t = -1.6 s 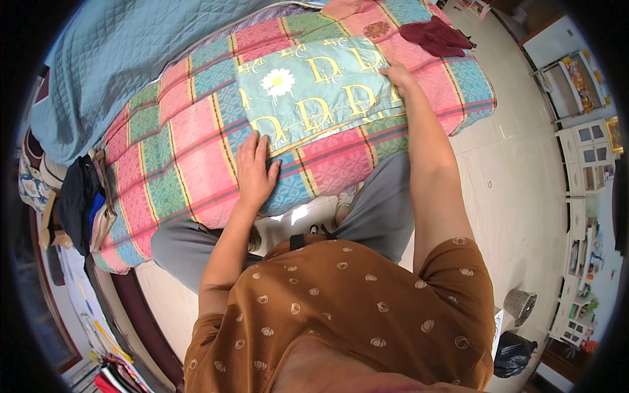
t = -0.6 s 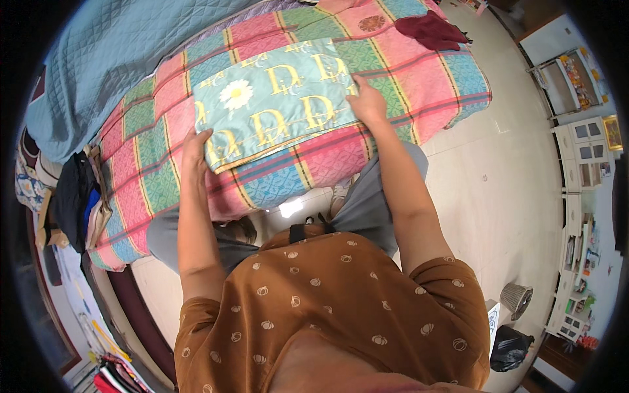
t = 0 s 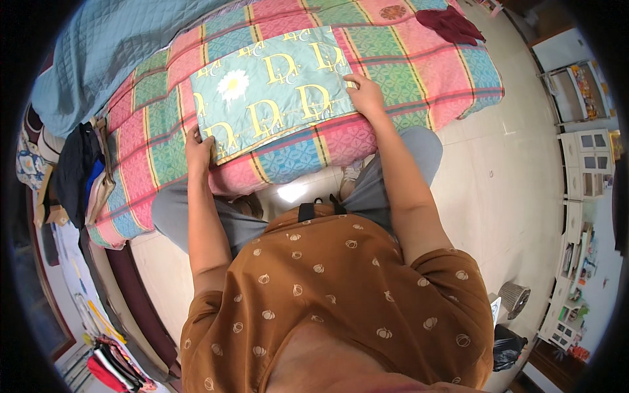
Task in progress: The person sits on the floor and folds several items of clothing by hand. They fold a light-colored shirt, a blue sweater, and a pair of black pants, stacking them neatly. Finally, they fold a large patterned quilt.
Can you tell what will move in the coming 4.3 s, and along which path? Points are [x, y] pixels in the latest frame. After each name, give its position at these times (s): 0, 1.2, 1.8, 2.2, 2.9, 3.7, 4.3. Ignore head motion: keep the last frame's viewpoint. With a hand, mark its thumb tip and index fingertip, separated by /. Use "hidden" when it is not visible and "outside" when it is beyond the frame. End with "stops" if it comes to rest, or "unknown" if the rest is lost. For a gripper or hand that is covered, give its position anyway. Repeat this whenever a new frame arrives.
left hand: [211, 137]/[201, 124] [222, 156]/[206, 137] [218, 159]/[212, 156] [221, 163]/[216, 160] [247, 126]/[228, 108] [241, 79]/[225, 64] [245, 81]/[217, 69]
right hand: [348, 87]/[345, 76] [355, 91]/[354, 81] [355, 90]/[354, 80] [356, 90]/[355, 80] [291, 111]/[295, 82] [241, 80]/[248, 56] [306, 52]/[317, 30]

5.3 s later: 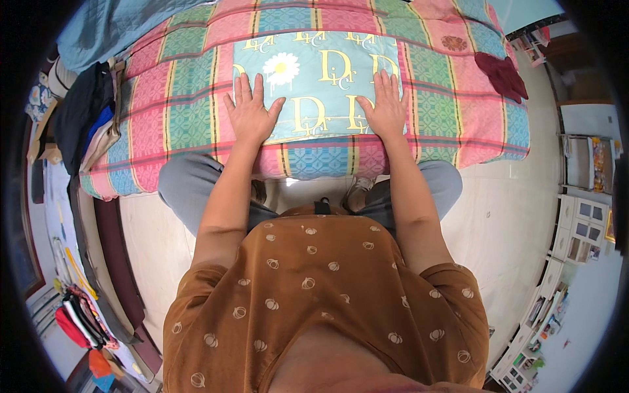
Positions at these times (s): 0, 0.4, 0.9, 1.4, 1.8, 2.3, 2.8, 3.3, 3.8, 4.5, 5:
right hand: [357, 98]/[378, 74] [288, 101]/[303, 70] [361, 67]/[382, 51] [316, 61]/[332, 37] [352, 55]/[369, 38] unknown

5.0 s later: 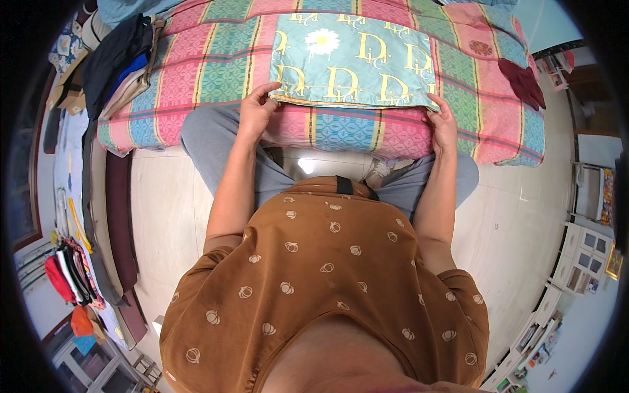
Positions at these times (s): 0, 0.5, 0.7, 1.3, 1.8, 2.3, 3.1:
light teal pillowcase with yellow letters and a daisy: [354, 60] [354, 59] [355, 59] [357, 50] [364, 45] [366, 94] [354, 87]
left hand: [276, 99]/[280, 86] [273, 98]/[269, 94] [271, 99]/[268, 96] [259, 76]/[255, 74] [232, 30]/[232, 25] [217, 38]/[219, 38] [282, 41]/[283, 31]
right hand: [428, 113]/[428, 95] [428, 107]/[428, 95] [428, 108]/[428, 96] [442, 92]/[440, 83] [479, 54]/[477, 45] [497, 67]/[495, 59] [435, 55]/[431, 52]

